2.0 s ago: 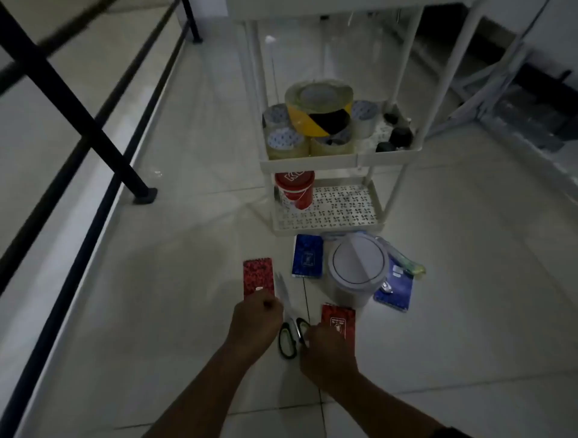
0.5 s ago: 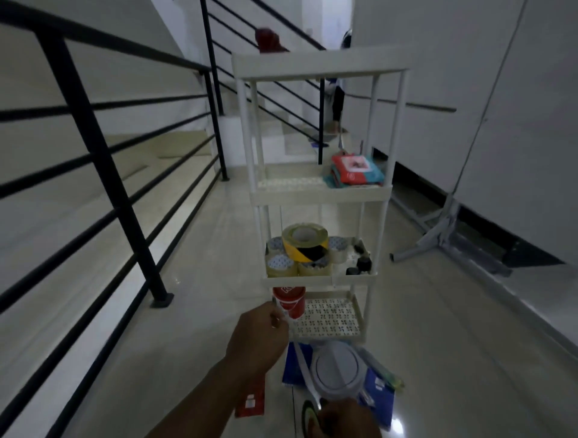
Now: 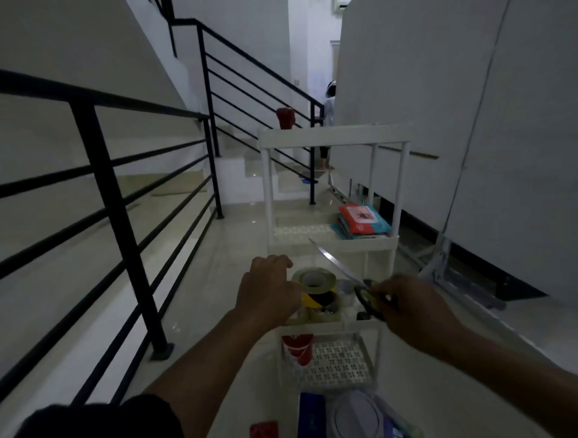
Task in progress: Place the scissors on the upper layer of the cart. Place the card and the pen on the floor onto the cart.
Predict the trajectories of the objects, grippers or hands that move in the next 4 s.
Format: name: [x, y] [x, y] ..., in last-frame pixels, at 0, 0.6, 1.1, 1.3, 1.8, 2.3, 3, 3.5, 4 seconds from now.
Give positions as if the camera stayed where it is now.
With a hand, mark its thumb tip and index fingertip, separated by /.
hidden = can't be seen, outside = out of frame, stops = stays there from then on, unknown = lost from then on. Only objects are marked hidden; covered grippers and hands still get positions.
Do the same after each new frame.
scissors with black and green handles: [354, 280] [351, 235] [326, 232] [328, 239] hidden hidden hidden hidden hidden
blue patterned notepad: [394, 429] [394, 429] [394, 429] [394, 429] [394, 429] [394, 429] [394, 429] [394, 429] outside
left hand: [293, 281]/[292, 260] [304, 271]/[298, 240] [313, 266]/[305, 244] [313, 267]/[304, 244] [312, 270]/[303, 240] [331, 348]/[324, 324] outside outside outside
right hand: [373, 300]/[366, 299] [355, 232]/[355, 230] [334, 223]/[328, 225] [335, 232]/[328, 234] [334, 237]/[331, 233] [355, 304]/[345, 292] outside outside outside

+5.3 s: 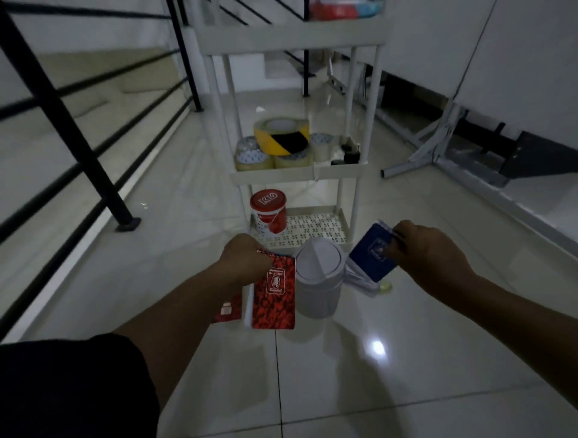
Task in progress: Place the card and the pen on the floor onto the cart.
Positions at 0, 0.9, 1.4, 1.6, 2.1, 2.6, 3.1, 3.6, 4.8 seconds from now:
red patterned notepad: [274, 292] outside outside outside outside outside outside stops
blue patterned notepad: [376, 252] outside outside outside outside outside hidden hidden hidden
left hand: [271, 264]/[272, 266] [211, 31]/[220, 34] [199, 24]/[207, 21] [208, 26]/[215, 18] outside outside outside [247, 118]/[258, 126] [230, 290]/[229, 277]
right hand: [388, 242]/[395, 239] outside [265, 20]/[282, 15] outside/[276, 0] outside outside outside [276, 85]/[276, 102] [263, 292]/[260, 282]

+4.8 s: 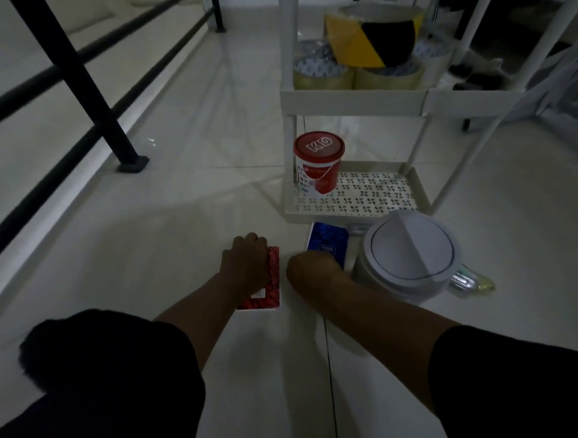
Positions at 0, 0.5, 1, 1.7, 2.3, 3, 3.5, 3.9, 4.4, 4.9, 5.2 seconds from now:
red patterned notepad: [266, 282] [263, 292] [295, 248] hidden outside outside hidden outside outside stops
blue patterned notepad: [327, 245] [325, 233] [398, 210] hidden outside outside outside outside hidden hidden hidden
left hand: [264, 267]/[261, 247] [249, 262]/[247, 262] [254, 241]/[257, 232] outside outside outside unknown
right hand: [310, 275]/[303, 259] [309, 263]/[304, 256] [383, 215]/[396, 166] unknown

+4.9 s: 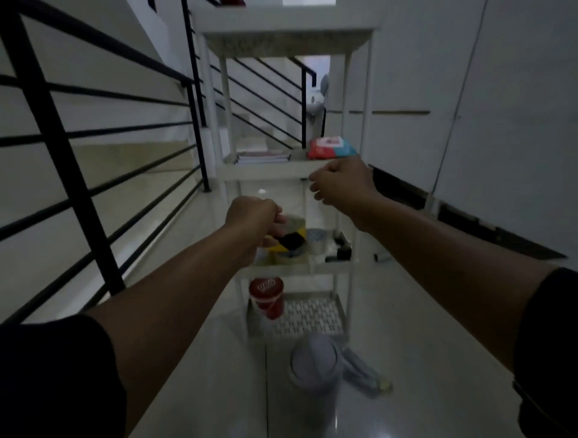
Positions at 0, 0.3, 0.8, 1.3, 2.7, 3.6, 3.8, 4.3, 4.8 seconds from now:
green and yellow wrapped pen: [368, 370] [368, 370] [368, 370] [374, 371] [398, 273] [295, 122] hidden hidden hidden
blue wrapped pen: [359, 377] [359, 377] [359, 377] [352, 371] [372, 246] [264, 96] [259, 101] [296, 121] [301, 142]
left hand: [275, 209]/[282, 214] [289, 299]/[295, 306] [381, 421]/[388, 419] [374, 396]/[376, 372] [361, 260]/[371, 251] [269, 99]/[270, 80] [264, 105]/[263, 85] [298, 123]/[302, 112] [301, 143]/[308, 129]
right hand: [322, 178]/[317, 184] [339, 280]/[332, 283] [395, 363]/[385, 358] [387, 395]/[380, 381] [415, 288]/[414, 270] [306, 120]/[310, 126] [292, 145]/[303, 134] [316, 115]/[319, 122] [338, 84]/[332, 77]

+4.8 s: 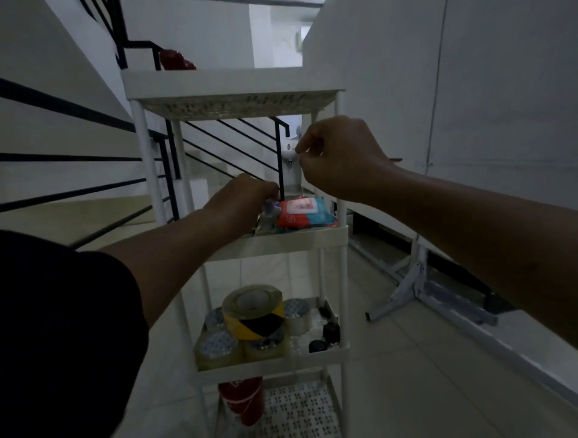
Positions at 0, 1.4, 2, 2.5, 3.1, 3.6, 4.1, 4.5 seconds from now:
blue wrapped pen: hidden hidden hidden hidden outside [363, 406] [288, 210] [259, 222]
left hand: [268, 215]/[275, 198] outside outside outside outside [259, 416]/[257, 388] [257, 279]/[248, 241] [241, 264]/[236, 224]
right hand: [304, 154]/[296, 145] [363, 421]/[351, 422] outside outside outside outside [289, 228]/[307, 230] [251, 210]/[270, 197]

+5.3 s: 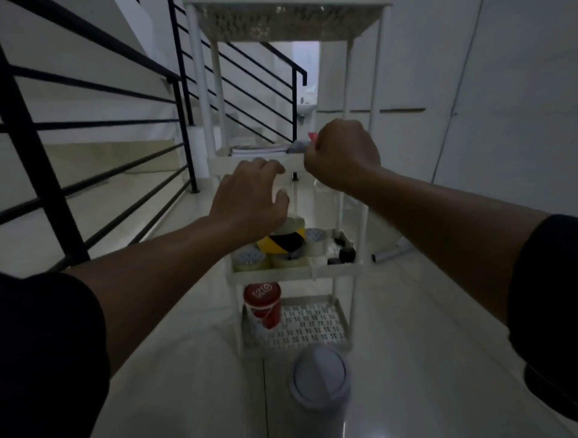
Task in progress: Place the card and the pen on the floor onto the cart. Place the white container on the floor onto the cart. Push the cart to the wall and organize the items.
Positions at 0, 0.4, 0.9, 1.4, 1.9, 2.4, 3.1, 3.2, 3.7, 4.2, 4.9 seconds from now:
small white swing-lid bin: [320, 388] [320, 388] [316, 392] [314, 332] [311, 307] stops
white tiered plastic cart: [296, 273] [296, 273] [296, 273] [296, 273] [296, 273] [296, 273] [295, 275] [295, 276] [295, 274] [299, 259] [298, 248]
left hand: [286, 190]/[280, 168] [280, 325]/[284, 306] [290, 370]/[287, 342] [265, 352]/[263, 332] [280, 342]/[277, 327] [284, 338]/[284, 323] [252, 283]/[230, 266] [253, 285]/[234, 266] [233, 232]/[207, 223] [237, 165]/[211, 146] [243, 184]/[204, 145]
right hand: [311, 145]/[318, 158] [331, 339]/[332, 335] [313, 434]/[316, 358] [311, 364]/[312, 326] [302, 319]/[312, 285] [314, 320]/[319, 282] [350, 278]/[361, 250] [344, 279]/[349, 255] [362, 228]/[383, 198] [360, 151]/[374, 127] [355, 160]/[380, 127]

